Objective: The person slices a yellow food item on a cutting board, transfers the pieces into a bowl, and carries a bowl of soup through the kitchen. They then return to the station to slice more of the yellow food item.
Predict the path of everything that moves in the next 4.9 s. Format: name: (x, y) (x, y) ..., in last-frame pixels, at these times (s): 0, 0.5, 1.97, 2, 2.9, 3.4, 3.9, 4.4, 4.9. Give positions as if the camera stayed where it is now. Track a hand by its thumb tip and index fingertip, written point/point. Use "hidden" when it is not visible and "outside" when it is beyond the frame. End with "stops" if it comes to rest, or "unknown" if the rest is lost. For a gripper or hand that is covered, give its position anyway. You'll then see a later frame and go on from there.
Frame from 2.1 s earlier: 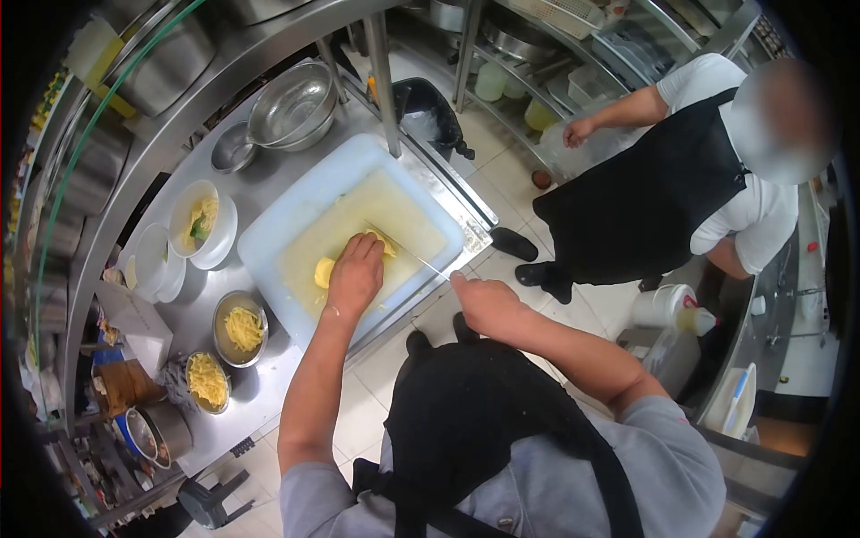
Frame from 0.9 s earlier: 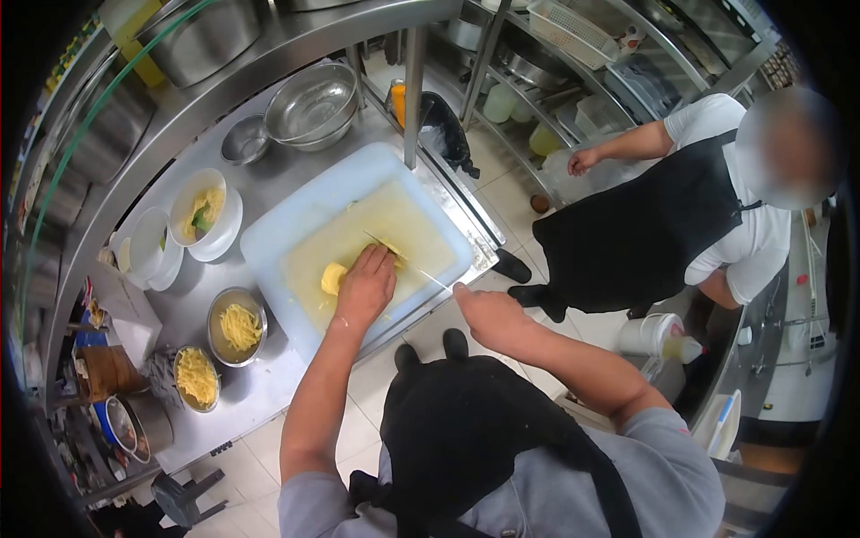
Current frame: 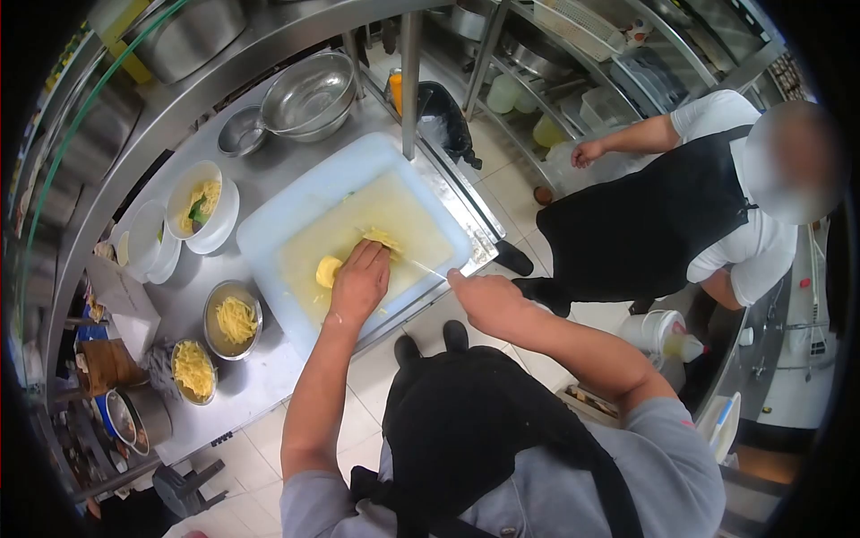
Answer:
chef's knife with orange handle: (429, 270) (427, 270) (430, 277) (431, 276) (423, 276) (424, 279) (424, 275) (437, 285) (456, 272)
left hand: (384, 262)/(386, 252) (384, 262)/(386, 253) (384, 267)/(383, 261) (384, 267)/(383, 262) (384, 270)/(383, 266) (383, 271)/(381, 267) (377, 272)/(375, 268) (372, 239)/(381, 229) (368, 251)/(371, 248)
right hand: (476, 300)/(463, 283) (474, 298)/(460, 280) (478, 306)/(458, 280) (480, 307)/(458, 280) (469, 304)/(452, 281) (472, 310)/(452, 287) (460, 302)/(445, 280) (478, 320)/(443, 302) (491, 304)/(468, 287)

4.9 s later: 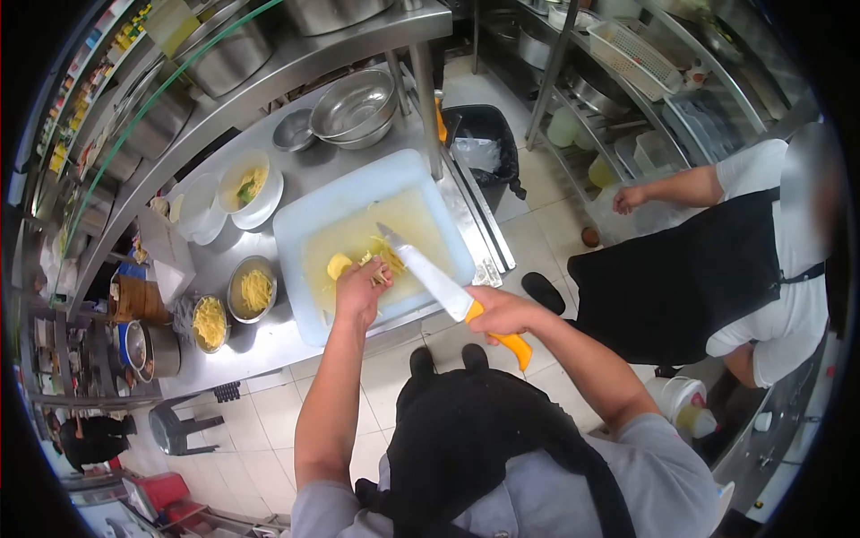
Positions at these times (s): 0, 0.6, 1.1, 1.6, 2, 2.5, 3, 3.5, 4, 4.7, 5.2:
chef's knife with orange handle: (447, 292) (446, 289) (348, 302) (300, 314) (279, 319) (379, 312) (412, 311) (406, 305) (405, 311) (403, 306) (398, 312)
bunch of yellow food slices: (384, 260) (387, 249) (294, 269) (254, 290) hidden hidden hidden hidden hidden hidden hidden
peeled yellow food chunk: (339, 266) (339, 266) (339, 266) (339, 266) (339, 266) (339, 266) (349, 283) (359, 288) (347, 278) (361, 287) (364, 285)
left hand: (375, 256)/(379, 255) (398, 250)/(383, 252) (299, 266)/(296, 266) (241, 300)/(240, 285) (246, 296)/(248, 284) (320, 280)/(316, 264) (336, 297)/(335, 271) (363, 297)/(357, 283) (357, 298)/(353, 277) (361, 301)/(361, 284) (366, 297)/(368, 284)
right hand: (473, 329)/(458, 309) (474, 320)/(462, 292) (378, 332)/(373, 309) (313, 339)/(313, 317) (289, 340)/(289, 325) (393, 359)/(391, 334) (435, 345)/(434, 320) (438, 344)/(431, 320) (434, 349)/(428, 323) (432, 350)/(428, 328) (430, 358)/(427, 335)

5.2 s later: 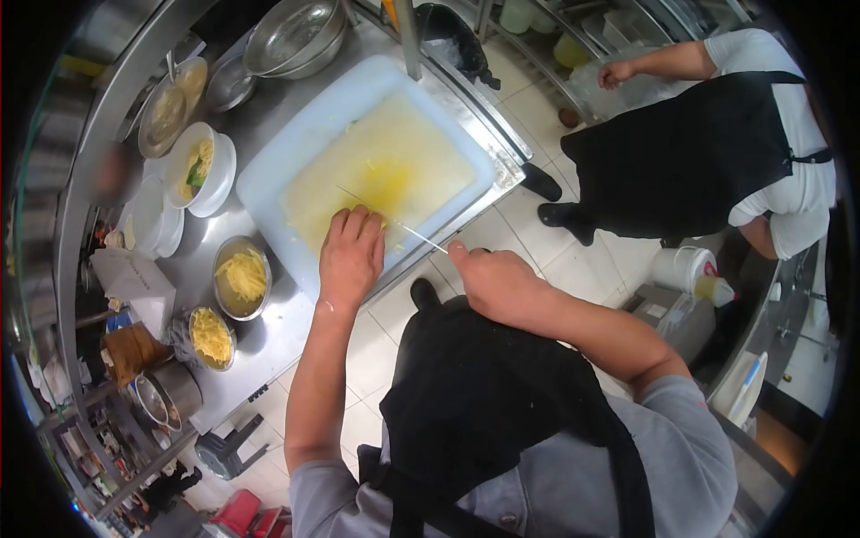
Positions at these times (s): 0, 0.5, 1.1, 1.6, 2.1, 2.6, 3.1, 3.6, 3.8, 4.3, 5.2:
chef's knife with orange handle: (425, 239) (426, 244) (423, 245) (422, 245) (426, 253) (426, 245) (428, 236) (450, 223) (451, 223) (456, 220) (439, 221)
peeled yellow food chunk: (374, 221) (376, 219) (378, 214) (378, 207) (379, 206) (380, 202) (382, 203) (381, 206) (378, 201) (370, 205) (324, 221)
left hand: (379, 235)/(379, 218) (377, 236)/(376, 220) (375, 235)/(374, 220) (374, 240)/(374, 223) (369, 241)/(372, 223) (340, 234)/(340, 214) (367, 221)/(376, 201) (387, 220)/(373, 206) (385, 209)/(370, 198) (383, 218)/(375, 202) (384, 216)/(379, 201)
right hand: (479, 282)/(467, 257) (478, 285)/(467, 266) (474, 283)/(459, 260) (472, 284)/(459, 261) (477, 292)/(465, 271) (470, 281)/(458, 259) (479, 266)/(468, 247) (495, 261)/(486, 232) (498, 259)/(486, 231) (514, 249)/(494, 229) (487, 245)/(480, 235)

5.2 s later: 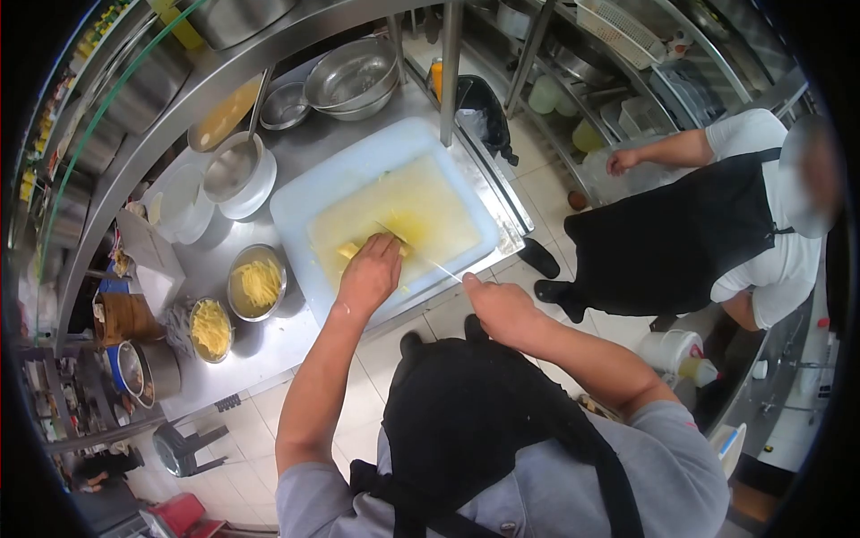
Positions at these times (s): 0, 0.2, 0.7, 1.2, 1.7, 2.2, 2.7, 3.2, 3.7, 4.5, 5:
chef's knife with orange handle: (445, 270) (443, 269) (439, 271) (438, 271) (441, 281) (439, 281) (435, 281) (432, 287) (436, 298) (460, 273) (488, 255)
left hand: (398, 258)/(397, 245) (398, 259)/(396, 245) (397, 260)/(396, 245) (396, 258)/(395, 246) (396, 260)/(396, 254) (393, 264)/(393, 259) (390, 263)/(389, 259) (388, 268)/(390, 261) (385, 273)/(386, 270) (381, 231)/(386, 220) (378, 244)/(366, 241)
right hand: (483, 297)/(478, 289) (487, 300)/(475, 284) (480, 305)/(467, 285) (480, 308)/(468, 282) (483, 321)/(470, 295) (478, 319)/(469, 297) (474, 321)/(464, 292) (459, 311)/(464, 309) (462, 329)/(458, 313) (495, 303)/(468, 288) (515, 285)/(497, 268)

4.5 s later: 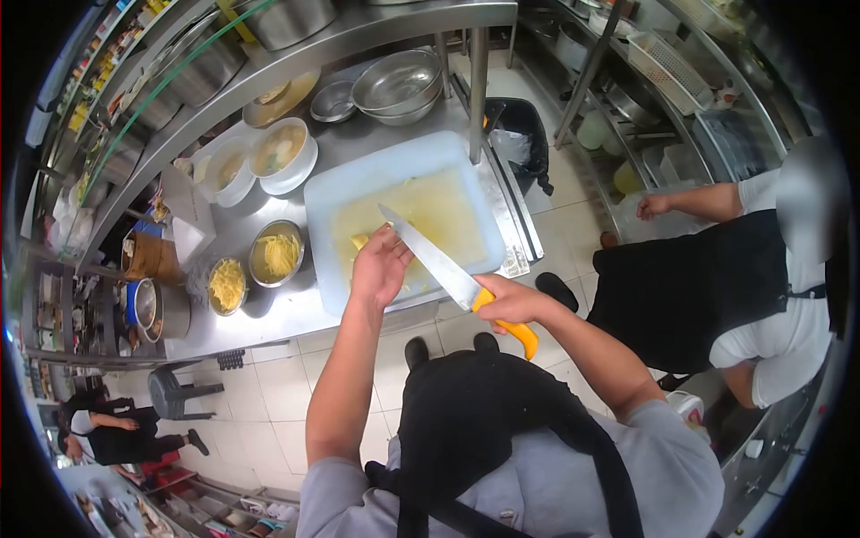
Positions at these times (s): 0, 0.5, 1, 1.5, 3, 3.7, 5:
chef's knife with orange handle: (456, 281) (488, 270) (455, 276) (443, 293) (301, 278) (494, 290) (381, 298)
bunch of thin yellow food strips: (409, 242) (409, 244) (411, 241) (403, 249) (273, 251) hidden hidden
left hand: (391, 228)/(400, 220) (390, 241)/(381, 236) (397, 240)/(398, 225) (408, 261)/(398, 240) (266, 276)/(265, 266) (370, 238)/(368, 210) (327, 263)/(329, 250)
right hand: (482, 316)/(461, 297) (507, 305)/(495, 286) (477, 307)/(468, 291) (463, 324)/(458, 305) (312, 306)/(313, 291) (500, 328)/(497, 307) (404, 330)/(391, 308)

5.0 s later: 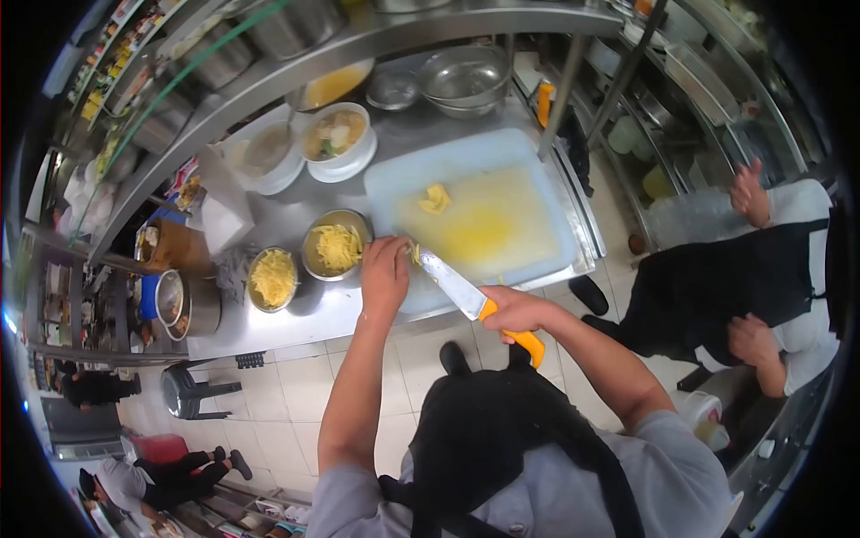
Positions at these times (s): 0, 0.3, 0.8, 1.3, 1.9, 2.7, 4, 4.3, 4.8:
chef's knife with orange handle: (462, 293) (409, 281) (527, 292) (558, 280) (538, 274) (531, 279) (542, 267) (548, 268) (539, 272)
peeled yellow food chunk: (435, 199) (435, 199) (435, 199) (467, 220) (484, 239) stops
left hand: (403, 255)/(405, 242) (372, 286)/(367, 244) (426, 209)/(417, 185) (467, 229)/(465, 205) (482, 251)/(485, 243) (480, 249)/(485, 241) (481, 246)/(485, 229) (480, 245)/(483, 232) (480, 246)/(483, 239)
right hand: (489, 326)/(470, 304) (437, 308)/(415, 290) (548, 337)/(533, 319) (575, 317)/(565, 298) (568, 309)/(559, 288) (564, 314)/(560, 300) (575, 305)/(566, 284) stops

